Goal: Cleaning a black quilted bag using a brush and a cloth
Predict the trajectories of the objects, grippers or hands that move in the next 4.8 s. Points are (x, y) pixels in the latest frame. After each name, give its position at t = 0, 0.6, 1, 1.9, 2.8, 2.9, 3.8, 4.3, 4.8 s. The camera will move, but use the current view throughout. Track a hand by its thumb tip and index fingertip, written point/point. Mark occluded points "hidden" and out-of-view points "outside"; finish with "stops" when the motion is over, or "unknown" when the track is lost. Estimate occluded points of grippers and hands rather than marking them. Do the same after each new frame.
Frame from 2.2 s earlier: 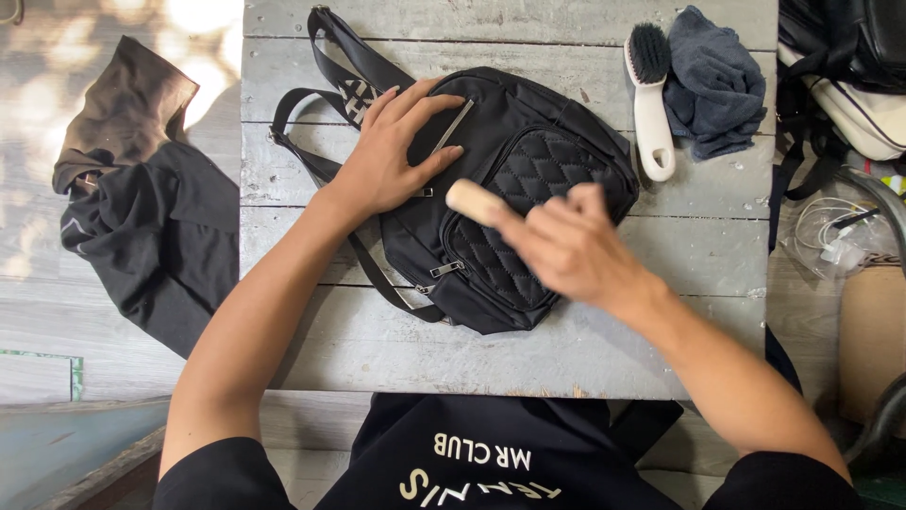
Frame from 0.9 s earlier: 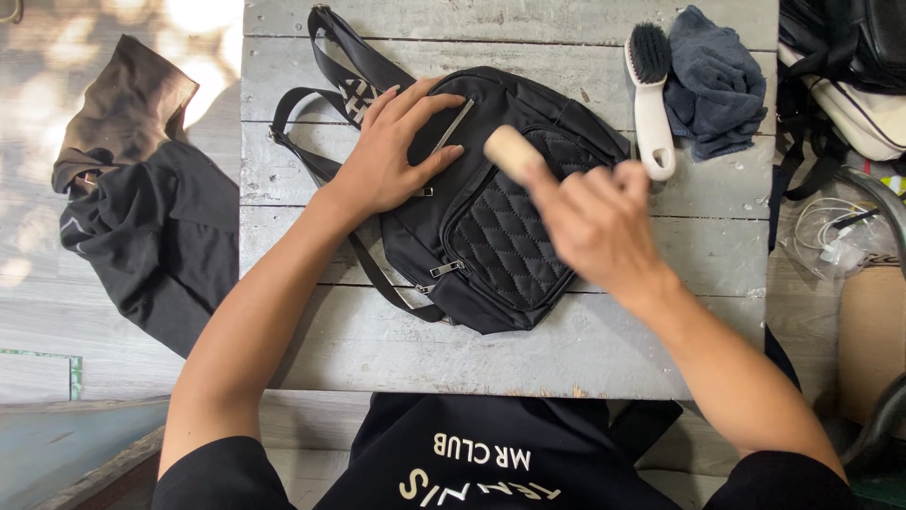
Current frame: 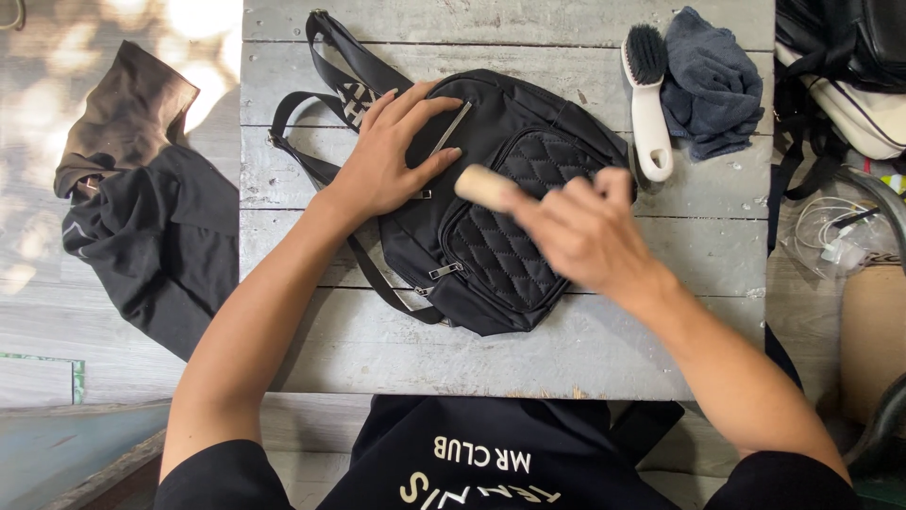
wooden-handled brush: (498, 193) (484, 216) (477, 228) (539, 149) (527, 192) (494, 236) (493, 260) (504, 262) (514, 196)
left hand: (456, 153)/(458, 107) (457, 152)/(460, 106) (457, 152)/(459, 105) (456, 152)/(459, 106) (455, 152)/(457, 106) (455, 152)/(457, 105) (456, 152)/(458, 105) (455, 150)/(457, 103) (484, 198)/(499, 174)
right hand: (534, 205)/(509, 179) (520, 225)/(491, 203) (508, 240)/(483, 217) (548, 183)/(537, 152) (547, 218)/(525, 194) (528, 249)/(502, 230) (531, 265)/(498, 252) (539, 268)/(514, 254) (574, 215)/(586, 172)

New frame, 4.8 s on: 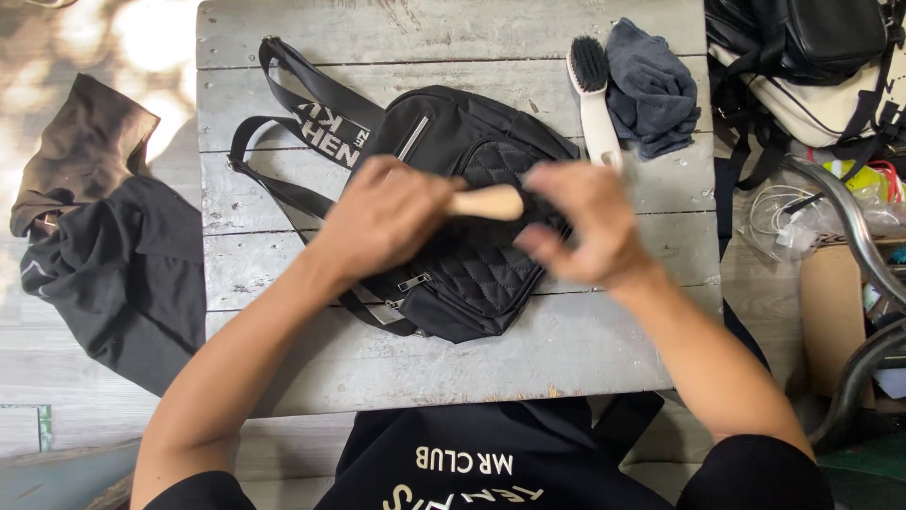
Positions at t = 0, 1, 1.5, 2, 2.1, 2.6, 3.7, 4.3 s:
wooden-handled brush: (470, 204) (406, 145) stops
blue-gray cloth: (651, 89) (518, 195) (482, 229) (533, 184) (505, 208) (470, 257) (468, 222) (482, 181)
left hand: (441, 208)/(454, 184) (410, 160)/(403, 133) (406, 162)/(405, 137) (407, 162)/(405, 139) (409, 159)/(407, 135) stops
right hand: (528, 218)/(536, 177) (520, 200)/(523, 162) (495, 241)/(483, 208) (526, 204)/(522, 186) (506, 223)/(498, 205) (477, 259)/(455, 249) (469, 238)/(444, 224) (504, 195)/(469, 180)

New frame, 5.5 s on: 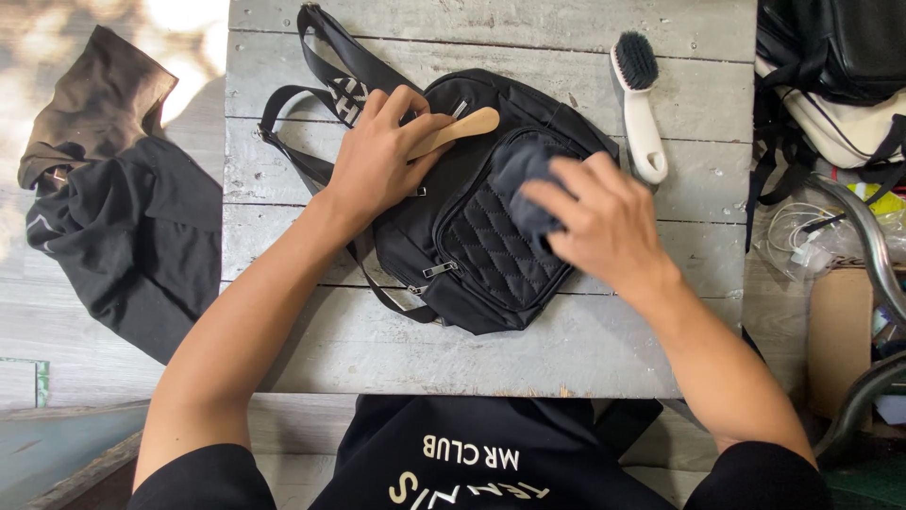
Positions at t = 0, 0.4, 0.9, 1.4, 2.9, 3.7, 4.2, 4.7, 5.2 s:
black quilted backpack: (491, 198) (492, 199) (492, 197) (496, 200) (484, 187) (460, 155) (462, 156) (462, 155) (470, 166)
wooden-handled brush: (452, 132) (451, 131) (452, 129) (451, 132) (580, 130) (537, 158) (499, 215) (499, 220) (500, 188)
blue-gray cloth: (531, 184) (539, 214) (567, 181) (707, 101) (703, 113) stops
left hand: (448, 143)/(451, 121) (448, 143)/(451, 121) (448, 144)/(451, 120) (448, 140)/(451, 120) (466, 171)/(490, 133) (435, 136)/(451, 90) (435, 137)/(451, 91) (436, 136)/(445, 92) (439, 152)/(455, 115)
right hand: (555, 209)/(524, 196) (549, 226)/(536, 215) (565, 206)/(553, 197) (704, 129)/(718, 99) (593, 151)/(594, 121) (550, 195)/(537, 158) (526, 231)/(509, 200) (533, 227)/(515, 211) (532, 194)/(512, 164)

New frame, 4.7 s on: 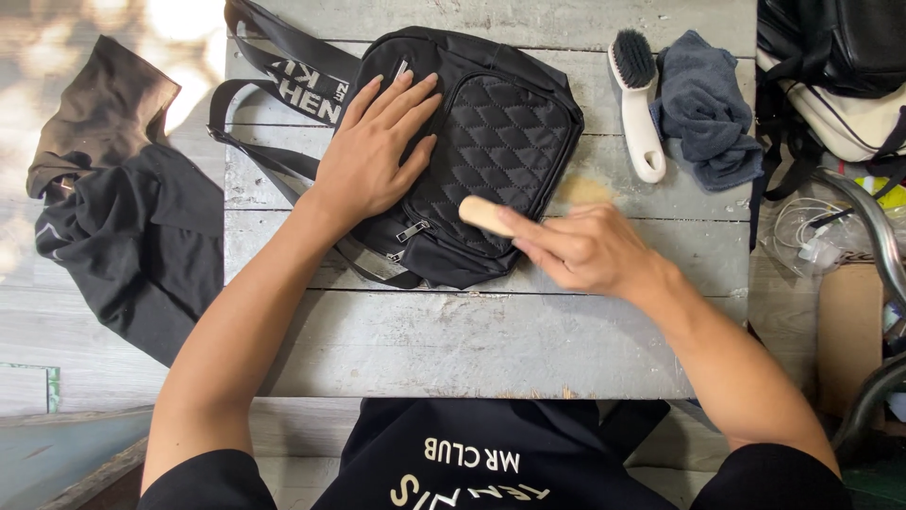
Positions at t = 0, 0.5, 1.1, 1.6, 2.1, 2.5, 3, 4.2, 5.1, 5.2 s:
black quilted backpack: (460, 157) (469, 168) (471, 178) stops
wooden-handled brush: (498, 221) (498, 189) (525, 154) (529, 186) (569, 131) (508, 139) (493, 143) (463, 255) (497, 260) (522, 227)
left hand: (433, 139)/(442, 94) (437, 154)/(453, 116) (445, 167)/(463, 128) (445, 164)/(463, 127) (446, 165)/(463, 128) (445, 156)/(464, 127) (429, 150)/(458, 128) stops
right hand: (533, 228)/(515, 213) (531, 195)/(510, 165) (542, 177)/(522, 151) (565, 188)/(536, 170) (582, 159)/(565, 132) (522, 173)/(505, 147) (514, 170)/(493, 139) (497, 265)/(462, 245) (550, 268)/(476, 241) (571, 246)/(504, 210)

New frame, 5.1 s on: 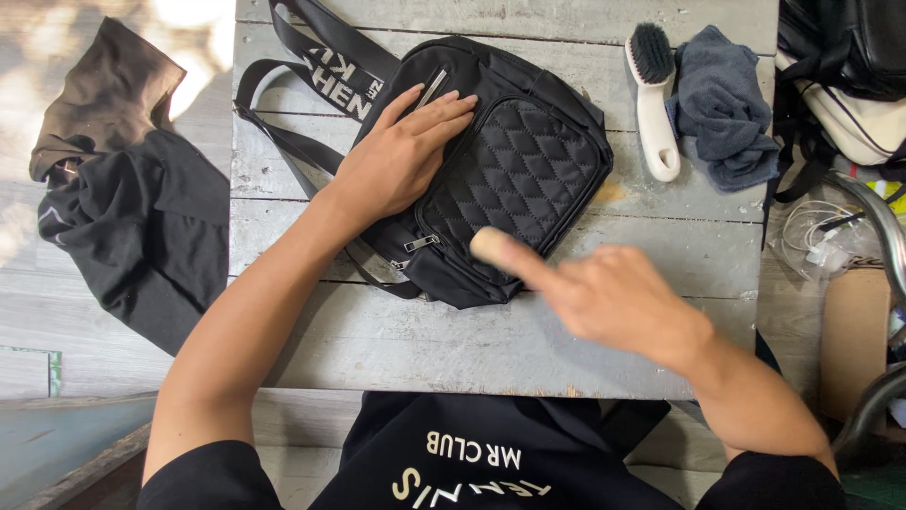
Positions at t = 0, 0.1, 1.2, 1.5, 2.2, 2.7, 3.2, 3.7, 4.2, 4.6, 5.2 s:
wooden-handled brush: (508, 256) (534, 224) (500, 137) (501, 130) (487, 173) (505, 142) (476, 211) (539, 154) (498, 212) (498, 234) (562, 154)
left hand: (439, 145)/(472, 117) (438, 144)/(471, 118) (437, 146)/(470, 120) (431, 140)/(465, 119) (433, 151)/(451, 140) (418, 145)/(437, 154) (418, 142)/(443, 150) (435, 146)/(449, 142) (433, 146)/(450, 141) (426, 142)/(444, 143) (451, 137)/(456, 121)
right hand: (561, 266)/(488, 237) (583, 244)/(516, 206) (512, 173)/(482, 135) (518, 172)/(489, 134) (512, 199)/(487, 173) (516, 186)/(493, 152) (509, 222)/(474, 187) (549, 198)/(527, 154) (531, 239)/(501, 202) (538, 251)/(499, 213) (587, 188)/(545, 152)

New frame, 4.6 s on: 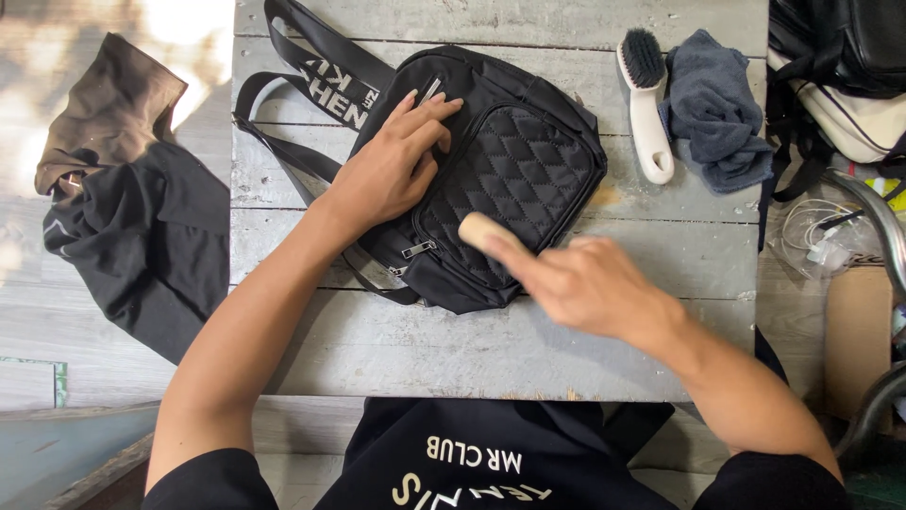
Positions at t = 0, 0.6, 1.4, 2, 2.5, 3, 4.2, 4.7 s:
black quilted backpack: (480, 176) (477, 172) (475, 161) (472, 160) (472, 161) (493, 192) (495, 193) (491, 183)
wooden-handled brush: (494, 241) (556, 161) (561, 151) (499, 223) (492, 227) (515, 181) (554, 147) (499, 216)
left hand: (422, 151)/(440, 152) (447, 147)/(452, 131) (447, 144)/(445, 121) (447, 145)/(444, 122) (441, 136)/(443, 123) (453, 168)/(480, 153) (461, 171)/(483, 156) (455, 159)/(473, 145)
right hand: (535, 256)/(495, 220) (581, 194)/(539, 159) (579, 186)/(540, 154) (536, 242)/(497, 211) (527, 236)/(489, 217) (533, 214)/(513, 180) (566, 189)/(544, 145) (523, 235)/(499, 199)

